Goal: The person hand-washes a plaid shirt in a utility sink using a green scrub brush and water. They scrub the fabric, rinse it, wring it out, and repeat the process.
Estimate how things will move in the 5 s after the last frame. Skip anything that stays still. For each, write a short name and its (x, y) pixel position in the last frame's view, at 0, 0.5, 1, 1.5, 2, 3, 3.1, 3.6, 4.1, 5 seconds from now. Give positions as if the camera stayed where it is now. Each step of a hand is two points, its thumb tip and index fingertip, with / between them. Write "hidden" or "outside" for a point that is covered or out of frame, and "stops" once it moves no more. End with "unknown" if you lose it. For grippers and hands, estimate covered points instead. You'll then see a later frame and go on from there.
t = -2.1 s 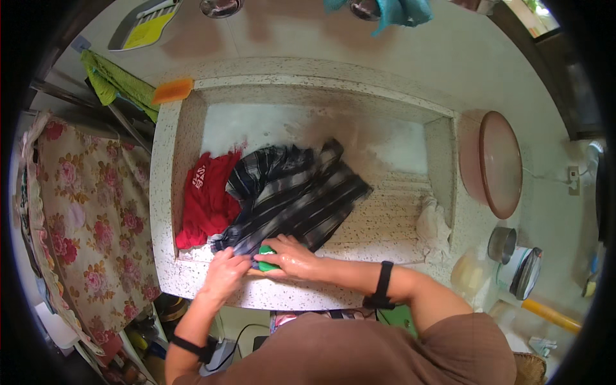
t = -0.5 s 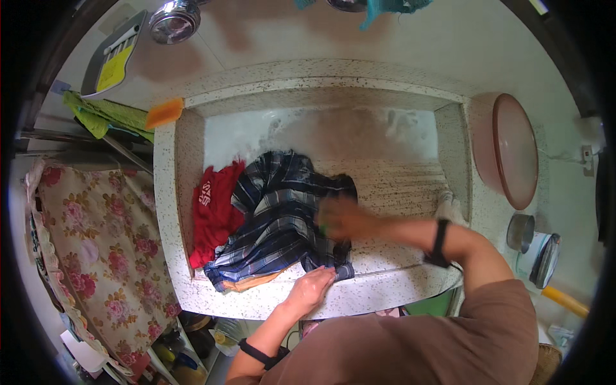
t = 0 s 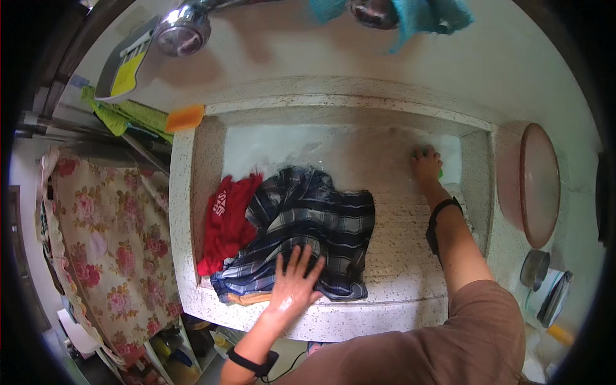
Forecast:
dark plaid garment: (300, 233) (291, 248) (289, 247) (350, 213) (330, 223) (319, 221) (316, 232) (311, 234) (316, 233) (314, 230)
green scrub brush: (437, 168) (320, 268) (310, 216) hidden hidden (364, 204) (355, 238) (330, 256) (401, 202) (447, 176)
left hand: (322, 293)/(326, 263) (327, 312)/(335, 302) (328, 311)/(336, 300) (340, 285)/(332, 280) (298, 296)/(284, 298) (332, 272)/(336, 260) (331, 292)/(337, 280) (313, 301)/(321, 290) (363, 272)/(370, 258) (341, 255)/(341, 248)
right hand: (400, 165)/(405, 153) (322, 263)/(308, 249) (312, 235)/(300, 228) (383, 214)/(388, 207) (356, 217)/(359, 208) (353, 223)/(349, 209) (348, 256)/(342, 241) (345, 242)/(345, 229) (396, 209)/(399, 195) (413, 181)/(407, 172)

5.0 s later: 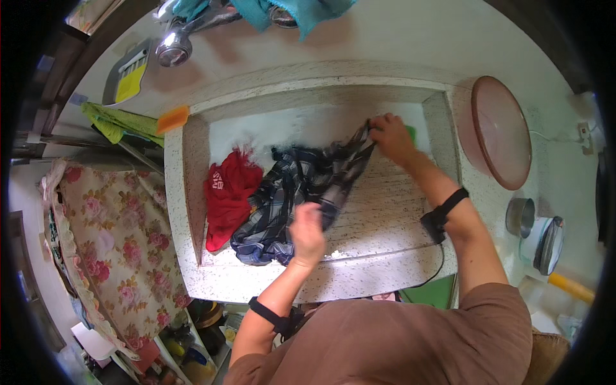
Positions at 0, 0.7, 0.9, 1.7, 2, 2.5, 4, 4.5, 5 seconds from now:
dark plaid garment: (294, 197) (310, 205) (310, 204) (305, 202) (293, 206) (311, 191) (308, 193) (308, 195) (305, 203)
green scrub brush: (409, 136) (330, 239) (388, 160) (329, 169) (307, 174) (316, 239) (296, 231) (294, 225) (325, 171)
left hand: (318, 213)/(317, 208) (323, 285)/(328, 260) (320, 285)/(325, 261) (327, 255)/(330, 240) (313, 250)/(307, 232) (327, 258)/(318, 259) (305, 262)/(296, 261) (303, 267)/(298, 265) (300, 267)/(294, 264)
right hand: (378, 145)/(371, 138) (341, 229)/(334, 213) (372, 177)/(375, 170) (342, 158)/(342, 151) (308, 185)/(301, 174) (325, 233)/(318, 217) (308, 227)/(299, 215) (305, 213)/(298, 204) (324, 197)/(320, 185)

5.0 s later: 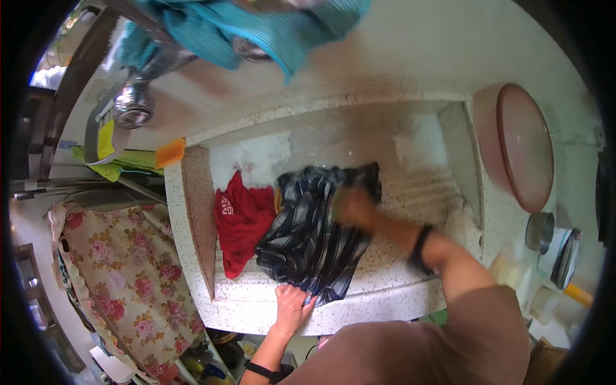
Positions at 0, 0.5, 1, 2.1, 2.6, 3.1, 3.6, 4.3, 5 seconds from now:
dark plaid garment: (318, 231) (324, 219) (351, 229) (366, 213) (367, 208) (369, 212) (373, 229) (364, 220) (375, 235)
green scrub brush: (337, 201) (422, 142) stops
left hand: (315, 298)/(308, 296) (354, 280)/(365, 257) (339, 225)/(331, 213) (345, 211)/(342, 203) (365, 196)/(359, 193) (363, 204)/(362, 199) (360, 222)/(356, 210) (357, 216)/(355, 209) (369, 255)/(362, 247)
right hand: (338, 223)/(333, 210) (333, 205)/(331, 182) (350, 225)/(360, 192) (366, 197)/(372, 177) (353, 176)/(360, 162) (363, 202)/(368, 202) (366, 230)/(369, 224) (358, 213)/(356, 203) (369, 257)/(374, 243)

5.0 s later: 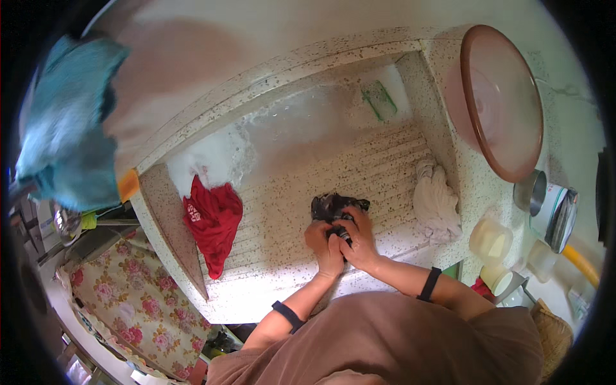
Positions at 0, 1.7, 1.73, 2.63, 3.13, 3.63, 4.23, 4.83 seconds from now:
dark plaid garment: (339, 214) (258, 242) (260, 241) (265, 229) (270, 237) (295, 233) (287, 240) (269, 258)
left hand: (335, 236)/(328, 227) (224, 275)/(226, 265) (227, 275)/(230, 265) (233, 250)/(231, 245) (300, 266)/(288, 251) (305, 242)/(315, 233) (303, 240)/(298, 224) (297, 260)/(281, 236)
right hand: (335, 237)/(338, 222) (299, 252)/(298, 246) (299, 250)/(298, 243) (268, 225)/(272, 220) (290, 181)/(285, 187) (293, 230)/(297, 208) (300, 248)/(301, 240) (282, 266)/(285, 251)

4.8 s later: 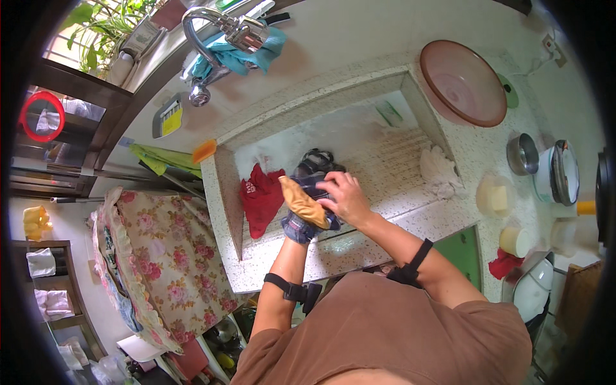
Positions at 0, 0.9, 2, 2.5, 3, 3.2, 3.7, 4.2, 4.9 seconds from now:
dark plaid garment: (310, 194) (305, 200) (332, 169) (340, 213) (328, 165) (325, 194) (297, 200) (303, 198) (309, 181)
left hand: (331, 199)/(321, 182) (322, 190)/(318, 184) (256, 200)/(259, 196) (312, 216)/(304, 202) (264, 212)/(264, 206) (265, 233)/(264, 227) (341, 175)/(349, 172) (324, 178)/(322, 178) (304, 169)/(312, 171)
right hand: (319, 197)/(323, 186) (326, 214)/(330, 221) (417, 172)/(408, 164) (335, 192)/(329, 181) (405, 121)/(400, 125) (402, 165)/(399, 170) (328, 212)/(321, 198) (311, 187)/(312, 179) (305, 193)/(306, 186)

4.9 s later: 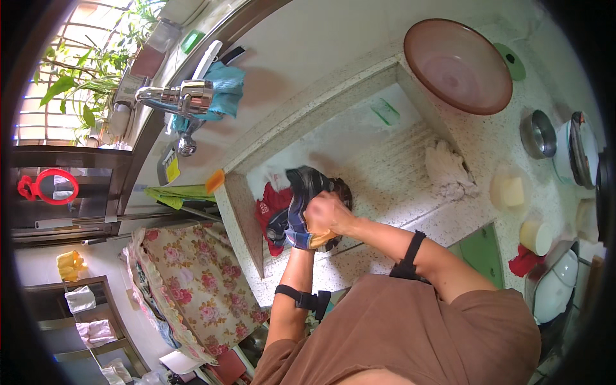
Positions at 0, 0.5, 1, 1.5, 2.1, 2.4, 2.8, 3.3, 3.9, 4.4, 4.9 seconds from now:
dark plaid garment: (308, 204) (308, 211) (301, 212) (321, 181) (313, 208) (314, 212) (296, 190) (272, 164) (304, 175) (328, 200) (344, 195)
left hand: (302, 193)/(310, 194) (288, 196)/(294, 193) (310, 192)/(309, 197) (248, 206)/(252, 201) (314, 240)/(308, 235) (309, 255)/(302, 248) (235, 227)/(233, 216) (196, 206)/(194, 196) (219, 203)/(221, 195) (311, 239)/(318, 229) (303, 213)/(291, 190)
right hand: (306, 216)/(307, 209) (315, 243)/(319, 241) (324, 234)/(323, 215) (394, 111)/(390, 107) (365, 193)/(367, 189) (363, 186)/(360, 178) (366, 97)/(355, 91) (395, 44)/(369, 28) (419, 80)/(401, 73) (397, 166)/(378, 158) (375, 236)/(372, 231)

